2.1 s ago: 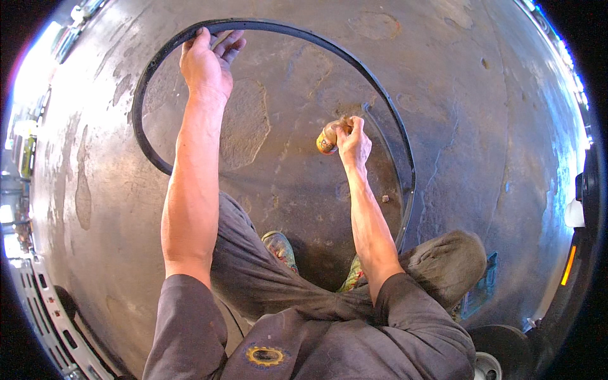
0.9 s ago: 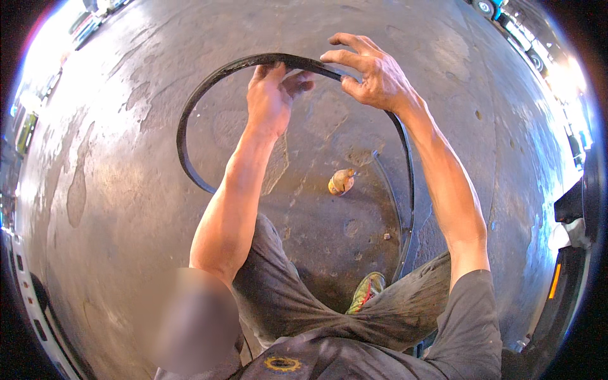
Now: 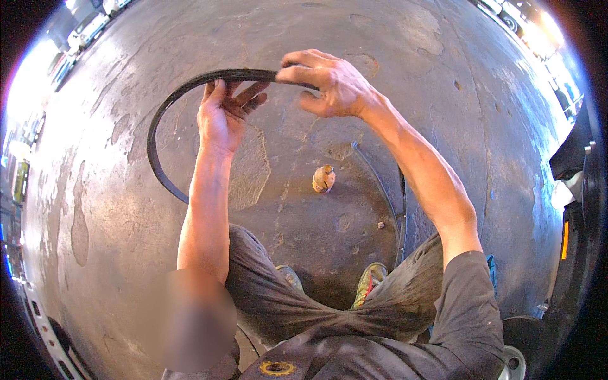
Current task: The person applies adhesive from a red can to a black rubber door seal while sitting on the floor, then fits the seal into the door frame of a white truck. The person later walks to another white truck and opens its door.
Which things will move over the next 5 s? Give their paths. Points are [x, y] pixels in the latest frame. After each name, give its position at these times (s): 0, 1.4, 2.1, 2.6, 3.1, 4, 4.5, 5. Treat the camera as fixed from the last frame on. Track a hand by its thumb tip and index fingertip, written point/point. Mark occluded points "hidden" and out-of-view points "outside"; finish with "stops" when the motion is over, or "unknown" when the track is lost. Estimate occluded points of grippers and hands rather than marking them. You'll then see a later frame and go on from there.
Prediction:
black rubber door seal strip: [266, 75] [278, 97] [280, 94] [286, 95] [290, 101] [281, 95] [291, 101] [296, 102]
left hand: [218, 78]/[233, 71] [229, 84]/[240, 82] [233, 83]/[242, 84] [237, 82]/[247, 81] [256, 84]/[264, 85] [258, 86]/[267, 86] [254, 85]/[264, 86] [249, 85]/[261, 86]
right hand: [311, 94]/[285, 76] [335, 129]/[312, 106] [326, 125]/[299, 101] [332, 126]/[314, 110] [329, 139]/[315, 111] [327, 144]/[297, 110] [333, 154]/[306, 116] [332, 148]/[313, 116]

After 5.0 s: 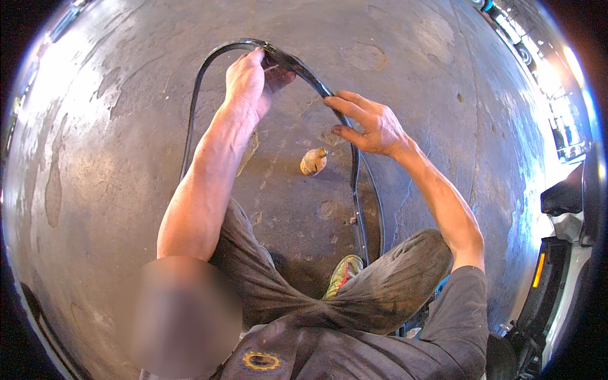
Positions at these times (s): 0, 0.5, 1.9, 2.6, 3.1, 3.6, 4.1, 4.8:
black rubber door seal strip: [309, 76] [311, 74] [365, 54] [361, 99] [454, 87] [506, 60] [486, 142] [411, 120]
left hand: [261, 49]/[273, 52] [272, 53]/[287, 57] [198, 66]/[216, 58] [119, 60]/[131, 47] [238, 120]/[234, 125] [352, 103]/[376, 113] [276, 42]/[291, 40] outside/[352, 11]
right hand: [336, 132]/[324, 95] [337, 133]/[318, 90] [480, 126]/[493, 105] [486, 185]/[495, 165] [506, 146]/[525, 123] unknown

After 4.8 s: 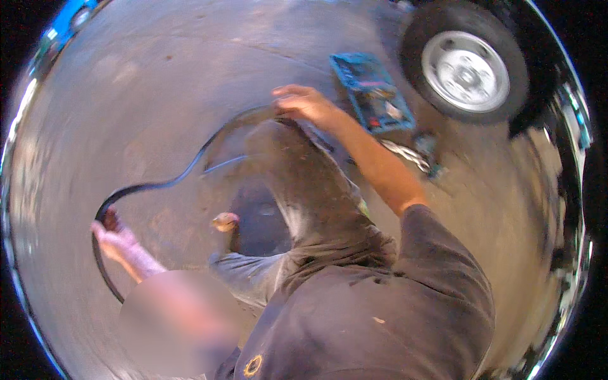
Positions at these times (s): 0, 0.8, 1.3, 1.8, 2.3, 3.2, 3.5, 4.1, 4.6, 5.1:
black rubber door seal strip: [195, 163] [201, 151] [187, 157] [192, 142] [161, 139] hidden hidden hidden hidden hidden
left hand: [93, 226]/[101, 214] [61, 257]/[65, 249] [50, 273]/[57, 264] [80, 197]/[85, 190] [109, 175]/[114, 172] unknown
right hand: [283, 104]/[275, 94] [384, 160]/[391, 154] [387, 114]/[391, 119] [384, 94]/[393, 87] [181, 175]/[159, 176] outside outside unknown

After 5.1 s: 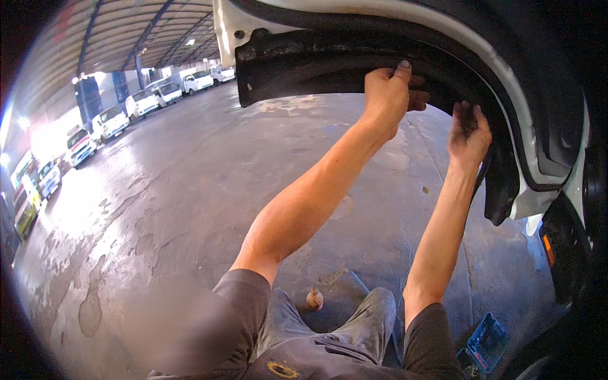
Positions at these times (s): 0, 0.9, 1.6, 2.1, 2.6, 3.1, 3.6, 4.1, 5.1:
black rubber door seal strip: [475, 103] [474, 114] [488, 154] [507, 190] [517, 198] [518, 216] [527, 230] [527, 248] [536, 255]
left hand: [407, 62]/[415, 73] [413, 72]/[419, 82] [427, 70]/[430, 75] [420, 65]/[420, 70] [418, 63]/[417, 68] [405, 55]/[405, 58] [401, 65]/[395, 57] [391, 62]/[388, 55] [386, 96]/[387, 97]
right hand: [477, 108]/[471, 101] [476, 123]/[471, 117] [465, 110]/[462, 107] [491, 195]/[489, 192] [496, 176]/[497, 181] [492, 171]/[487, 176] [495, 211]/[489, 211] [492, 226]/[492, 228] [482, 250]/[484, 249]

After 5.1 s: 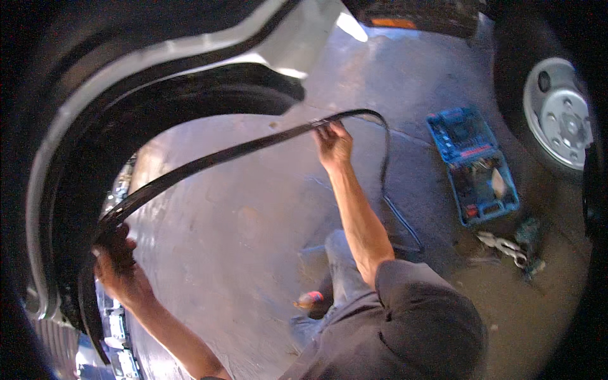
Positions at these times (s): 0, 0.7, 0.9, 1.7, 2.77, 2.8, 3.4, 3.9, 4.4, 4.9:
black rubber door seal strip: [295, 131] [455, 111] [515, 137] [512, 148] [488, 142] [483, 140] [566, 143] stops
small adhesive bottle with red label: [309, 300] [309, 300] [309, 300] [309, 300] [309, 300] [309, 300] [309, 300] [299, 293] [313, 290] [318, 224]
small bottle cap: hidden hidden hidden hidden hidden hidden [348, 273] [348, 273] [334, 253] [306, 215]
left hand: [99, 245]/[106, 229] [196, 239]/[203, 231] [276, 196]/[286, 192] [399, 140]/[404, 139] [371, 186]/[372, 184] [358, 192]/[358, 190] [285, 316]/[276, 313] [311, 291]/[305, 290] [329, 290]/[315, 282] [334, 230]/[322, 213]
right hand: [332, 122]/[333, 118] [546, 120]/[547, 104] unknown

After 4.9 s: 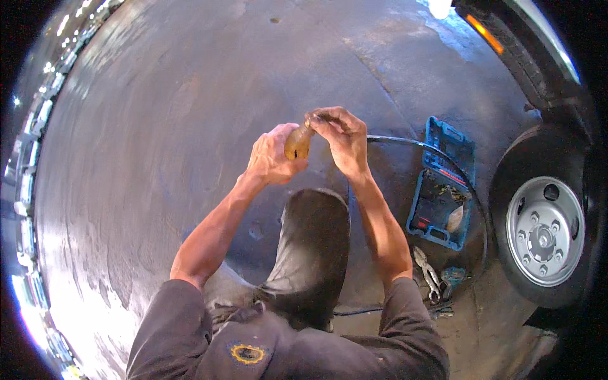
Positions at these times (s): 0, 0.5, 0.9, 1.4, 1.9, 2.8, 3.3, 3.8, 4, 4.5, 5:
small adhesive bottle with red label: [297, 143] [326, 83] hidden hidden hidden hidden hidden hidden hidden hidden hidden
left hand: [302, 161]/[297, 132] [329, 168]/[328, 130] [493, 310]/[523, 245] unknown
right hand: [313, 123]/[312, 118] [367, 119]/[369, 110] [572, 257]/[558, 246] unknown

